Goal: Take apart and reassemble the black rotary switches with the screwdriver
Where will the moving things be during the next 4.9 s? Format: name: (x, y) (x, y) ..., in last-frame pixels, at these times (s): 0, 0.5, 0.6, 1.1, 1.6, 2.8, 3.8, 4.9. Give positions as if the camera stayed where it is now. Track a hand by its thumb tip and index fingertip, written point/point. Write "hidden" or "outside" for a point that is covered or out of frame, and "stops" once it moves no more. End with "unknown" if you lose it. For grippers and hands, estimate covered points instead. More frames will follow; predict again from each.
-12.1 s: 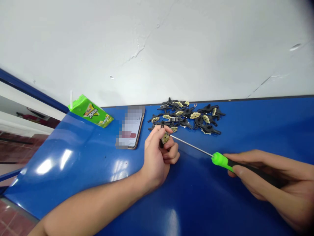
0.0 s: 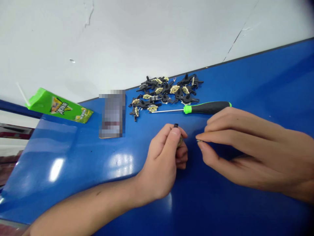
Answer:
black rotary switch housing: (177, 135) (168, 120) (166, 119) (165, 119) (166, 120) (183, 148) (176, 147) (173, 143)
round brass switch plate: (180, 141) hidden hidden hidden hidden (191, 154) (196, 132) (196, 132)
small copper contact: hidden hidden hidden hidden hidden hidden (180, 146) (207, 150)
left hand: (179, 123)/(185, 140) (173, 116)/(180, 127) (172, 114)/(179, 126) (169, 115)/(178, 127) (173, 114)/(179, 126) (190, 133)/(196, 155) (175, 129)/(194, 143) (190, 136)/(185, 150)
right hand: (199, 137)/(197, 145) (191, 137)/(190, 142) (192, 136)/(191, 142) (195, 135)/(192, 140) (202, 128)/(196, 136) (190, 152)/(194, 154) (190, 152)/(186, 143) (203, 147)/(200, 147)

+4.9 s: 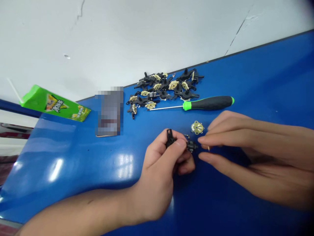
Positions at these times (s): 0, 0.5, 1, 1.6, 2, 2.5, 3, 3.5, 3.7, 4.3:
small copper contact: (209, 148) (199, 129) hidden hidden hidden hidden hidden hidden hidden hidden
small black switch rotor: (191, 146) (187, 139) (198, 147) (196, 142) (193, 140) (190, 137) (196, 142) (196, 143) (193, 141) (195, 142)
left hand: (190, 133)/(184, 148) (187, 130)/(179, 145) (199, 135)/(192, 148) (194, 133)/(191, 141) (192, 130)/(189, 139) (188, 128)/(186, 138) (197, 132)/(192, 143) (195, 131)/(193, 141) (191, 130)/(190, 139) (193, 132)/(193, 142)
right hand: (204, 145)/(200, 144) (203, 129)/(197, 128) (205, 148)/(190, 143) (196, 143)/(188, 138) (196, 145)/(192, 146) (203, 136)/(200, 139) (204, 130)/(202, 133) (204, 133)/(200, 147) (211, 120)/(200, 124) (207, 141)/(191, 135)

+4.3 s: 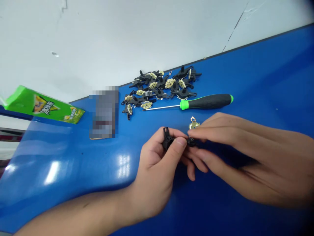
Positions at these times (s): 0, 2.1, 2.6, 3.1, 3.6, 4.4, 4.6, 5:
black rotary switch housing: (168, 140) (185, 136) (174, 135) (182, 130) (183, 129) stops
left hand: (189, 132)/(189, 142) (205, 152)/(215, 139) (184, 134)/(191, 126) (193, 131)/(188, 127) (191, 128)/(190, 125) (195, 131)/(193, 122) (196, 132)/(191, 123) (202, 136)/(199, 123)

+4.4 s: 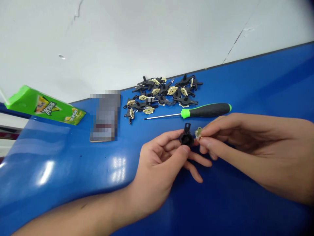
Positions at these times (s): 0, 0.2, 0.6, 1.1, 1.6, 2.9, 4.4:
black rotary switch housing: (186, 138) (187, 138) (187, 139) (188, 141) (189, 143) (191, 147) (194, 147)
small copper contact: (199, 139) (194, 140) (194, 142) (191, 145) (190, 147) (191, 150) hidden
left hand: (198, 142)/(195, 133) (198, 142)/(194, 133) (205, 147)/(202, 134) (206, 151)/(199, 140) (205, 150)/(199, 144) (209, 154)/(202, 147) (205, 149)/(210, 147)
right hand: (199, 137)/(202, 137) (197, 136)/(202, 142) (201, 137)/(198, 142) (197, 142)/(198, 150) (196, 142)/(197, 145) (196, 145)/(202, 152) (202, 142)/(199, 150)

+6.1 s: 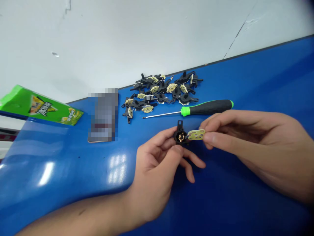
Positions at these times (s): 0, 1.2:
black rotary switch housing: (181, 135) (186, 138)
round brass switch plate: (196, 135) (190, 142)
left hand: (193, 139)/(190, 127) (204, 146)/(200, 132)
right hand: (197, 135)/(203, 138) (197, 136)/(192, 139)

